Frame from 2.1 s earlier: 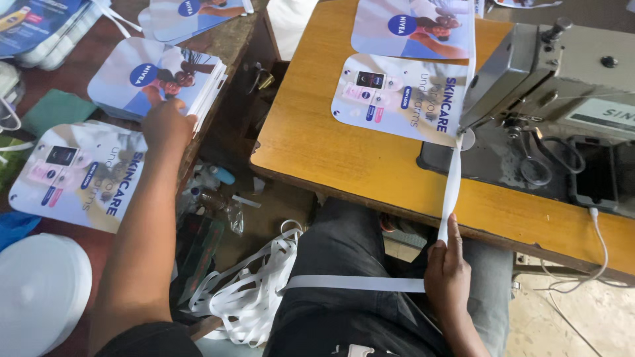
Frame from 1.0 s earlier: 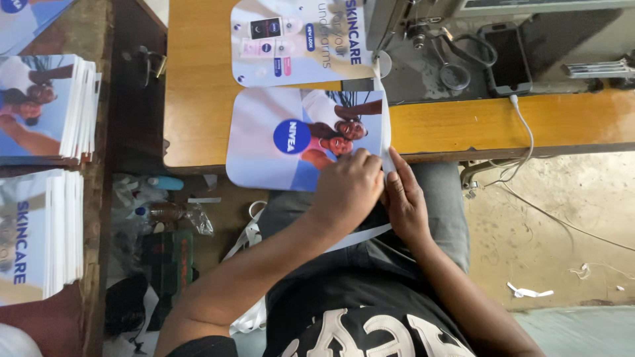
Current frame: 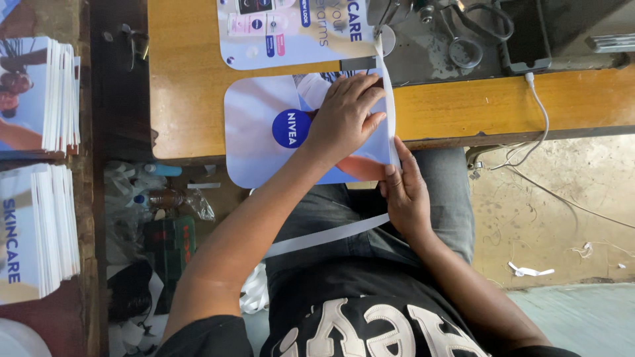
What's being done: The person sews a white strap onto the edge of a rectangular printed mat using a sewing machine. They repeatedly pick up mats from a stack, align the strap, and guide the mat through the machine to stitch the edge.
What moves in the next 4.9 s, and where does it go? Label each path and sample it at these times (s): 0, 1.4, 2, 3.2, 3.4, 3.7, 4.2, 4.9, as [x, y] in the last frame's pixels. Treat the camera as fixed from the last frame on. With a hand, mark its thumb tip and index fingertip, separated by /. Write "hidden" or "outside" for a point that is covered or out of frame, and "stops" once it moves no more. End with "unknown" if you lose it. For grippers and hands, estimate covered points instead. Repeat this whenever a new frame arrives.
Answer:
blue NIVEA mat with two women: [302, 129] [300, 121] [300, 97] [285, 89] [302, 79] [300, 66] [298, 46] [296, 20]
SKINCARE printed mat: [296, 23] [296, 23] [288, 7] [268, 17] [282, 13] [248, 15] hidden hidden
long white strap: [392, 139] [383, 119] [384, 107] [374, 121] [385, 115] [383, 110] [382, 108] [393, 126]
left hand: [388, 115]/[385, 91] [393, 126]/[382, 90] [387, 100]/[378, 68] [381, 131]/[373, 94] [391, 129]/[386, 90] [386, 114]/[383, 89] [377, 98]/[382, 95] [369, 72]/[381, 63]
right hand: [391, 165]/[399, 138] [382, 159]/[380, 136] [388, 135]/[381, 113] [379, 175]/[377, 136] [389, 167]/[386, 135] [388, 146]/[382, 121] [386, 122]/[379, 102] [409, 77]/[406, 67]

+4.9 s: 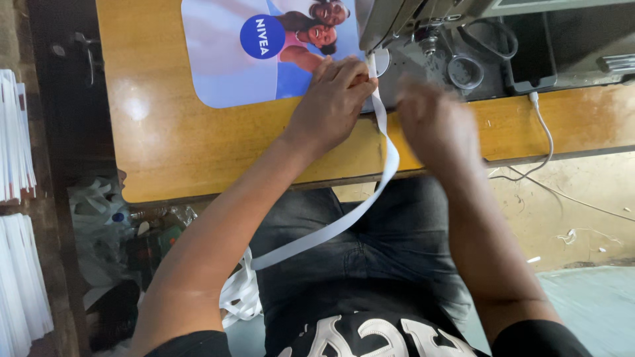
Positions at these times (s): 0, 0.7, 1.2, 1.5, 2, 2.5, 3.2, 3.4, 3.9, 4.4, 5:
long white strap: [390, 154] [368, 137] [380, 160] [383, 153] [381, 155] [379, 144] [379, 150] [380, 145] [378, 138] [372, 132] [375, 139]
large metal scissors: [470, 48] [481, 72] stops
left hand: [362, 95]/[375, 84] [394, 143]/[368, 125] [398, 265]/[391, 267] [382, 283]/[378, 281] [362, 117]/[383, 99] [363, 117]/[383, 97] [386, 139]/[376, 117] [392, 165]/[379, 139] [391, 156]/[375, 131] [380, 148]/[369, 130] [12, 294]/outside
right hand: [406, 100]/[402, 85] [470, 107]/[484, 90] [373, 181]/[374, 150] [384, 173]/[388, 140] [384, 182]/[389, 147] [385, 185]/[385, 155] [386, 194]/[385, 169] [389, 204]/[383, 174] [385, 197]/[379, 165] [380, 197]/[376, 170] [380, 194]/[383, 164]

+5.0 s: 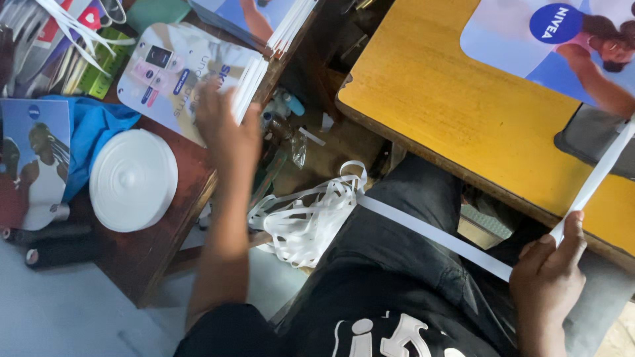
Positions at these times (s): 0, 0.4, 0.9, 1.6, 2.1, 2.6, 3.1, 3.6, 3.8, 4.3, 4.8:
SKINCARE printed mat: [184, 84] [184, 84] [173, 82] [164, 77] [405, 107] [491, 149] stops
long white strap: [590, 188] [583, 190] [578, 186] [580, 192] [592, 199] [605, 180] [590, 204] [592, 201] [590, 204] [597, 198] [590, 197]
left hand: [254, 105]/[236, 91] [227, 118]/[212, 106] [219, 115]/[207, 101] [196, 100]/[203, 96] [464, 146]/[470, 140] [576, 215]/[577, 203] [575, 189]/[597, 177] [588, 189]/[607, 158] [586, 187]/[607, 157] [593, 183]/[605, 156] [593, 182]/[615, 168]
right hand: [549, 239]/[577, 215] [542, 241]/[567, 218] [542, 237]/[564, 212] [542, 243]/[567, 215] [549, 245]/[580, 218] [565, 241]/[573, 218] [562, 244]/[584, 220] [560, 243]/[583, 220] [557, 243]/[582, 220] [560, 237]/[588, 216] [554, 237]/[579, 210]

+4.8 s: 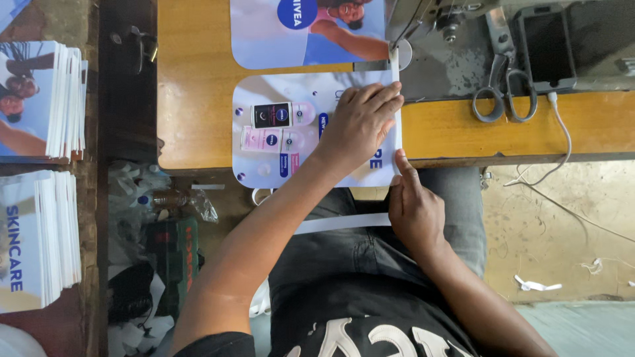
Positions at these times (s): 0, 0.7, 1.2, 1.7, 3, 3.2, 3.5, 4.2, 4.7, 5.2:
blue NIVEA mat with two women: [311, 20] [311, 20] [311, 20] [311, 20] outside outside outside hidden hidden hidden
SKINCARE printed mat: [316, 130] [314, 123] [316, 105] [310, 109] [313, 69] [312, 59] [311, 39] [307, 17] [310, 29] [310, 29]
long white strap: [399, 134] [399, 122] [400, 115] [396, 132] [396, 117] [396, 108] [396, 96] [395, 86] [398, 139] [398, 147]
left hand: [395, 120]/[402, 102] [410, 135]/[399, 101] [410, 118]/[399, 86] [404, 153]/[393, 119] [396, 128]/[400, 116] [387, 125]/[397, 117] [389, 101]/[394, 96] [388, 76]/[394, 71] [393, 97]/[399, 95] [404, 115]/[401, 93]
right hand: [396, 180]/[396, 149] [399, 173]/[398, 151] [399, 170]/[400, 134] [401, 188]/[396, 159] [402, 158]/[395, 137] [403, 148]/[397, 131] [401, 123]/[395, 112] [400, 100]/[395, 83] [405, 172]/[399, 142] [403, 200]/[401, 168]

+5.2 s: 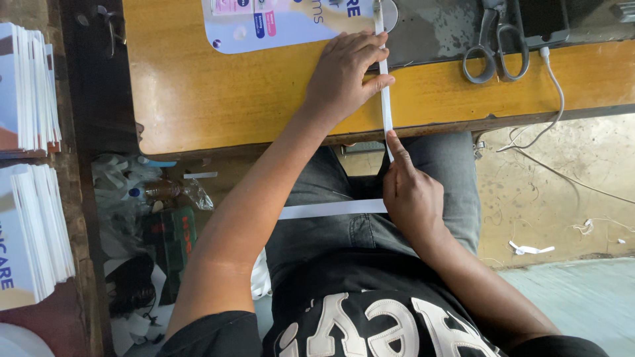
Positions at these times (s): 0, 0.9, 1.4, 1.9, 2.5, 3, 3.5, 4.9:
SKINCARE printed mat: [288, 12] [288, 12] [288, 12] outside outside outside hidden outside
long white strap: [387, 114] [383, 97] [384, 103] [383, 88] [382, 88] [382, 77] [390, 96] [386, 105]
left hand: [392, 80]/[387, 56] [398, 130]/[387, 101] [399, 125]/[385, 95] [394, 98]/[381, 68] [375, 83]/[381, 79] [378, 66]/[382, 54] [365, 60]/[381, 55] [400, 120]/[385, 89]
right hand: [394, 169]/[391, 136] [389, 172]/[381, 143] [392, 168]/[385, 137] [391, 142]/[385, 112] [392, 109]/[385, 91] [387, 85]/[382, 72] [398, 110]/[387, 86] [396, 164]/[390, 132]

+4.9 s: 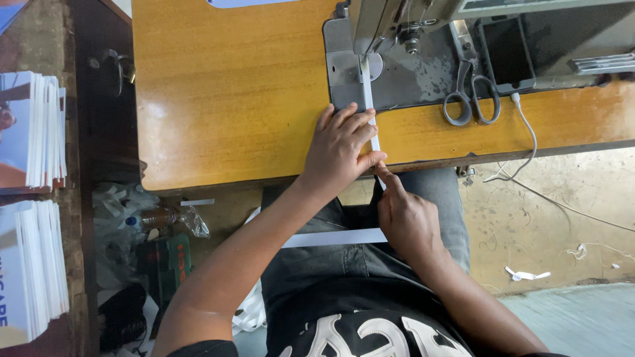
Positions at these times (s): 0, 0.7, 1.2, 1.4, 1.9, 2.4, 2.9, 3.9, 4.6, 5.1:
long white strap: [375, 144] [374, 130] [375, 124] [374, 120] [372, 104] [373, 122] [370, 127] [381, 121] [379, 114] [373, 126]
large metal scissors: [468, 76] [468, 76] [468, 76] [468, 76] [468, 76] [468, 76] [461, 85] [454, 59] [439, 60] [453, 77]
left hand: [388, 157]/[374, 129] [368, 134]/[374, 124] [366, 111]/[372, 107] [364, 108]/[370, 103] [355, 83]/[357, 83] outside [365, 3]/[355, 6] outside/[363, 5] outside outside
right hand: [386, 197]/[380, 168] [382, 156]/[375, 136] [380, 135]/[374, 119] [377, 129]/[372, 113] [378, 116]/[371, 97] [463, 114]/[484, 84] [465, 108]/[480, 120] [454, 91]/[505, 76] [423, 69]/[440, 42] [451, 97]/[472, 62]

